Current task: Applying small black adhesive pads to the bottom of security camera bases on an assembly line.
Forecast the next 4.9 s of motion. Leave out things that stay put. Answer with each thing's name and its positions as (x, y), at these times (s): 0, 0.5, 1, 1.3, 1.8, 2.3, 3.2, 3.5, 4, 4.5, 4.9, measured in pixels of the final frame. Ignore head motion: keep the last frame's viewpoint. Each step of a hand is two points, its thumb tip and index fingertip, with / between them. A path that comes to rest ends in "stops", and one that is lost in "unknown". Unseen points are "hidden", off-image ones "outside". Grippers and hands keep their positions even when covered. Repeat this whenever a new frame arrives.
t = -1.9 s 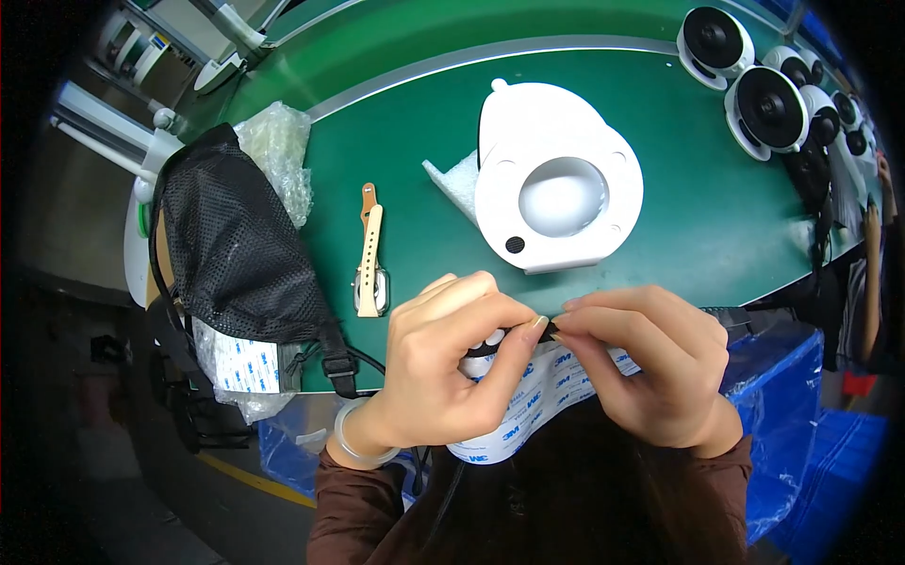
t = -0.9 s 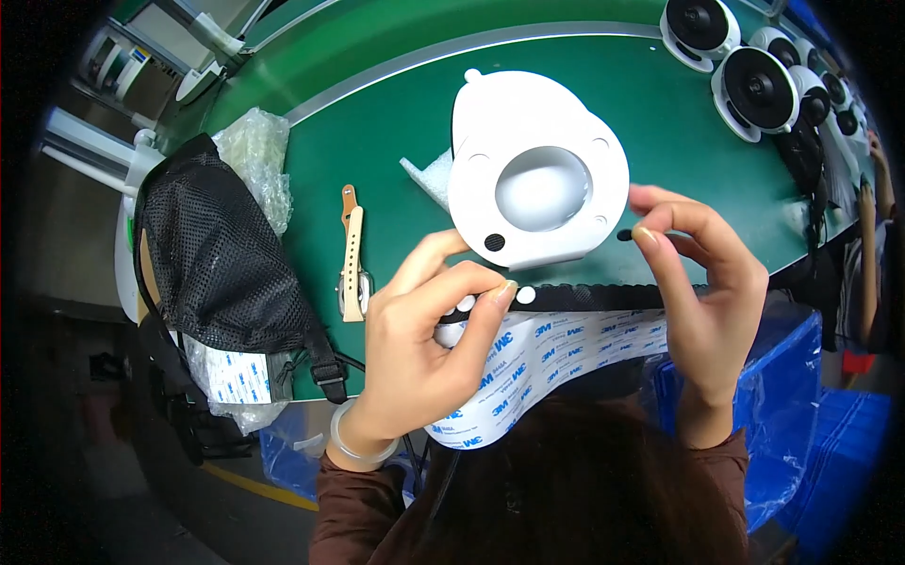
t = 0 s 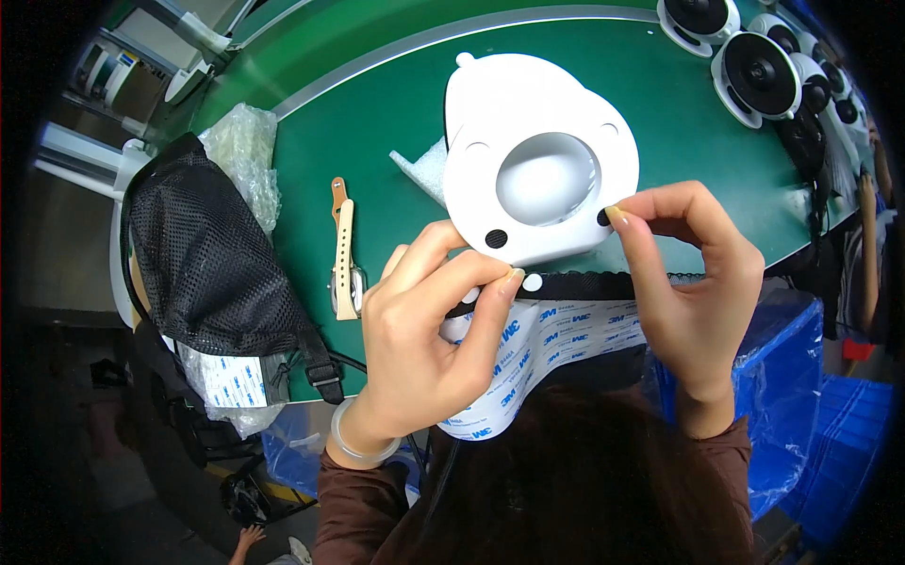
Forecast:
3M adhesive pad sheet: (544, 342) (516, 382) (562, 365) (535, 311) (510, 398) (547, 395) (531, 387) (538, 387) (538, 335) (539, 337) (556, 331)
small round black adhesive pad: hidden hidden hidden hidden hidden hidden (537, 297) (538, 300) (517, 163) (514, 166) (482, 185)
left hand: (502, 283)/(504, 277) (496, 328)/(501, 320) (559, 278)/(543, 278) (549, 266)/(542, 260) (505, 310)/(501, 316) (522, 315)/(514, 328) (508, 299)/(499, 314) (505, 299)/(500, 312) (497, 247)/(493, 250) (502, 252)/(496, 250) (482, 271)/(478, 269)
right hand: (625, 211)/(634, 208) (563, 334)/(565, 319) (619, 263)/(612, 239) (604, 242)/(595, 217) (565, 318)/(561, 308) (569, 318)/(572, 306) (551, 306)/(560, 291) (555, 308)/(557, 293) (541, 151)/(543, 140) (539, 153)/(539, 140) (574, 125)/(593, 88)

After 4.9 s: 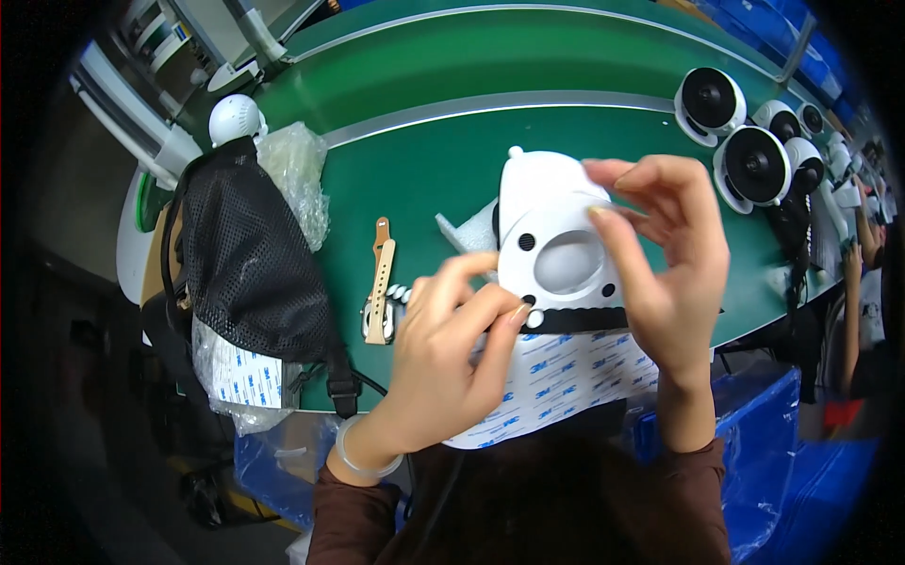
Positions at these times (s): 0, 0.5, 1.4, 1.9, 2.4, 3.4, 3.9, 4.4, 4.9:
3M adhesive pad sheet: (561, 370) (570, 409) (566, 418) (565, 415) (555, 414) (562, 368) stops
left hand: (510, 318)/(507, 316) (554, 369)/(556, 367) (507, 331)/(498, 342) (497, 321)/(484, 333) (485, 310)/(472, 321) (513, 321)/(511, 322) stops
right hand: (598, 220)/(616, 196) (597, 374)/(604, 359) (569, 360)/(583, 351) (553, 349)/(568, 338) (543, 343)/(565, 329) (634, 239)/(637, 231) (628, 238)/(634, 232) (626, 225)/(640, 204) (608, 245)/(613, 222)

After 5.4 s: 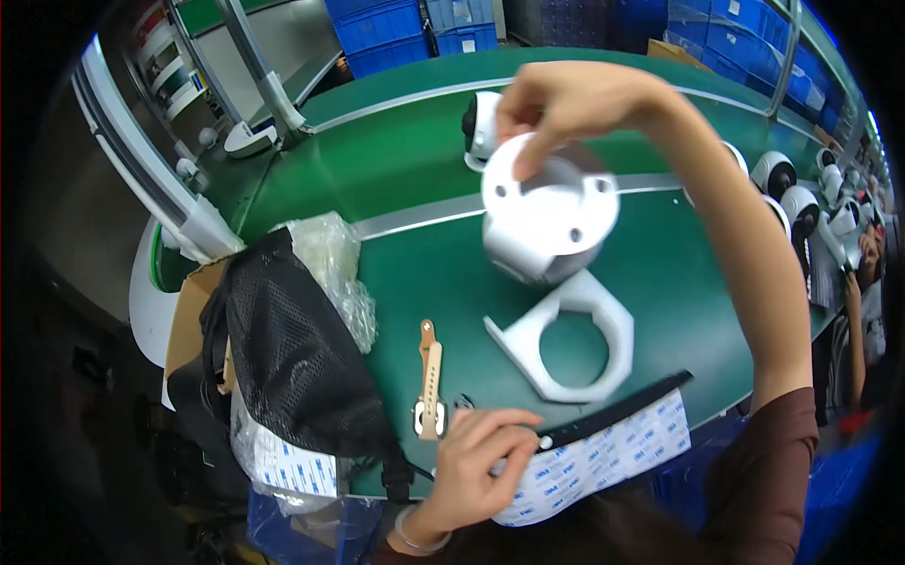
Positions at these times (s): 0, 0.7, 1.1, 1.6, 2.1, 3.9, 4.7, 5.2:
white security camera with round base: (549, 209) (419, 143) (662, 210) stops
white security camera with round base: (481, 127) (481, 127) (519, 118) (596, 203) (596, 335) stops
3M adhesive pad sheet: (580, 459) (565, 462) (571, 462) (576, 463) (594, 475) (583, 510) (585, 509) (577, 505)
small round black adhesive pad: hidden hidden hidden hidden hidden (594, 461) (599, 463) (585, 430)
left hand: (525, 444)/(527, 444) (541, 462)/(541, 454) (539, 462)/(540, 455) (531, 453)/(531, 458) (542, 466)/(537, 459) (571, 462)/(576, 463) (578, 463)/(584, 463) (552, 454)/(554, 456)
right hand: (513, 181)/(513, 161) (479, 185)/(454, 179) (531, 149)/(550, 88) (612, 139)/(593, 150) (574, 277)/(592, 263) (605, 467)/(615, 459) (614, 462)/(622, 458) (610, 471)/(617, 464)

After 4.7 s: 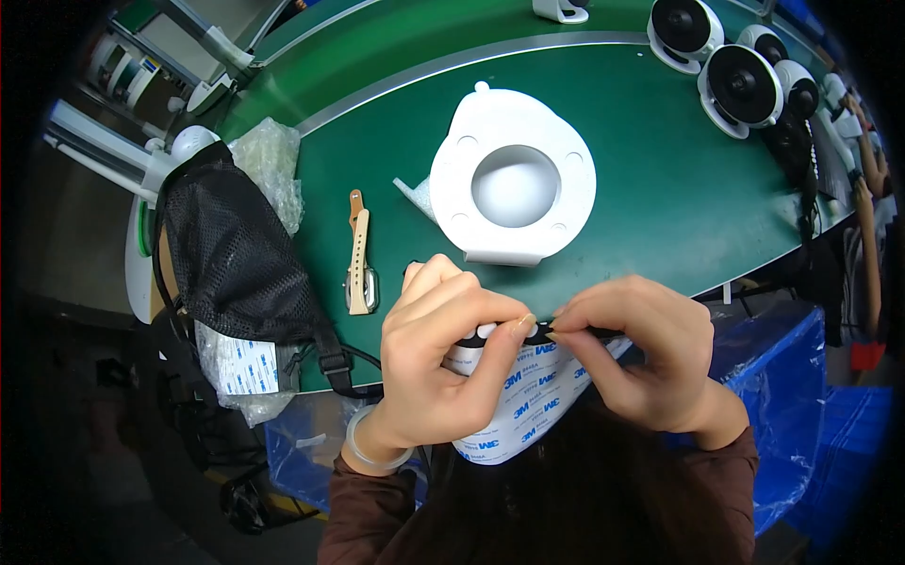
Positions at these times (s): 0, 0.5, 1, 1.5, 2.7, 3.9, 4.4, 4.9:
3M adhesive pad sheet: (526, 395) (515, 389) (522, 356) (512, 358) (542, 375) (546, 340) (544, 341) (547, 366)
small round black adhesive pad: (544, 331) (517, 281) (487, 232) (479, 230) (468, 230) stops
small round black adhesive pad: hidden hidden hidden hidden (548, 328) (579, 244) (575, 236) (569, 238)
left hand: (515, 329)/(518, 327) (484, 318)/(484, 320) (499, 290)/(500, 284) (499, 289)/(502, 281) (516, 326)/(525, 326) (500, 296)/(504, 289) (493, 304)/(497, 297) (516, 347)/(519, 338)
right hand: (565, 330)/(570, 321) (558, 342)/(561, 329) (514, 222)/(512, 216) (498, 222)/(509, 221) (570, 330)/(576, 311) (594, 237)/(596, 227) (599, 225)/(624, 207) (586, 339)/(602, 321)

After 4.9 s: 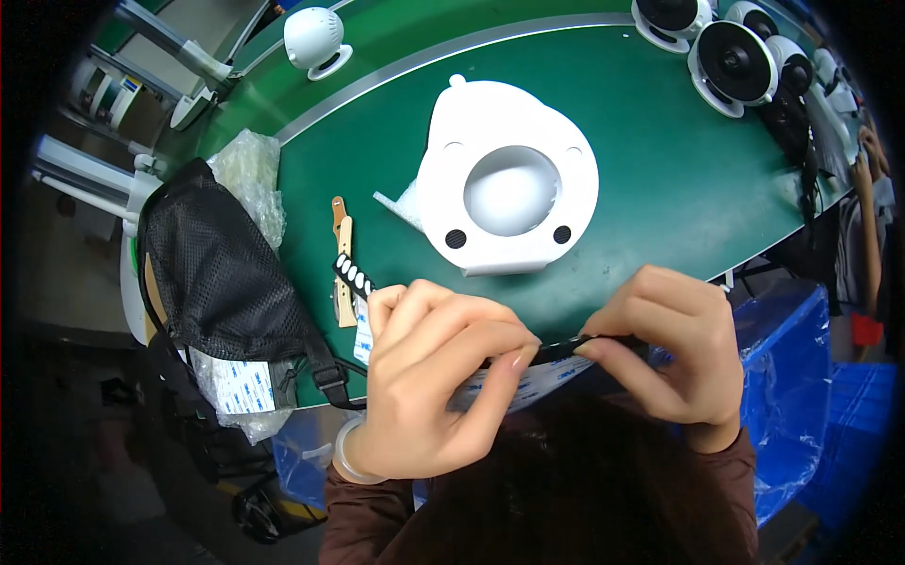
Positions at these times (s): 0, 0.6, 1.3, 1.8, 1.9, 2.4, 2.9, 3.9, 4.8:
3M adhesive pad sheet: (544, 374) (545, 390) (536, 388) (534, 387) (532, 375) (534, 319) (536, 321) (525, 379) (509, 378)
small round black adhesive pad: hidden hidden hidden (535, 330) (546, 327) (578, 157) (572, 163) (569, 156) (569, 156)
small round black adhesive pad: hidden hidden hidden hidden hidden hidden hidden (527, 332) (501, 221)
left hand: (511, 356)/(513, 347) (516, 337)/(519, 336) (504, 329)/(504, 334) (498, 325)/(499, 328) (489, 316)/(488, 318) (467, 276)/(463, 279) (473, 272)/(469, 273) (489, 330)/(496, 327) (462, 310)/(468, 312)
right hand: (585, 343)/(601, 323) (572, 345)/(579, 330) (568, 341)/(567, 321) (561, 337)/(561, 317) (583, 326)/(581, 311) (593, 150)/(591, 143) (586, 156)/(597, 148) (554, 332)/(551, 321) (546, 320)/(540, 310)

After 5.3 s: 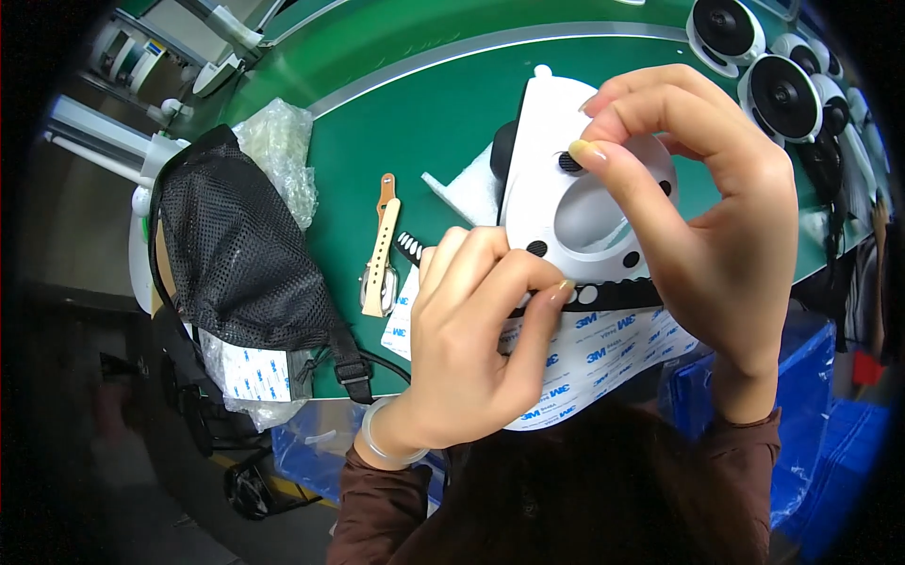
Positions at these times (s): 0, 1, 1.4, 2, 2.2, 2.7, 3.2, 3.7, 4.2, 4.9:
white security camera with round base: (580, 177) (580, 177) (577, 40) outside outside outside stops
3M adhesive pad sheet: (583, 349) (578, 345) (539, 332) (544, 336) (544, 339) (563, 334) (582, 361) (541, 364) (582, 335) (589, 307)
smartwatch with beige strap: (380, 254) (380, 254) (380, 254) (380, 254) (380, 254) (380, 254) (380, 254) (380, 254) (380, 254) (383, 211)
small round black adhesive pad: (631, 260) (631, 260) (672, 64) hidden hidden hidden hidden hidden hidden hidden
small round black adhesive pad: (570, 161) (566, 159) (567, 4) hidden hidden hidden hidden hidden hidden hidden
left hand: (548, 295)/(548, 292) (550, 294)/(550, 290) (466, 312)/(466, 307) (486, 329)/(486, 325) (483, 338)/(483, 333) (456, 317)/(465, 313) (536, 286)/(540, 262) (542, 300)/(530, 295) (564, 306)/(543, 258) (383, 239)/(382, 254)
right hand: (592, 154)/(600, 141) (585, 143)/(582, 89) outside/(605, 7) (424, 7)/(417, 5) (500, 12)/(475, 19) (493, 48)/(464, 43) (606, 292)/(599, 283) (584, 297)/(580, 279) (688, 279)/(693, 276) (724, 271)/(732, 271)

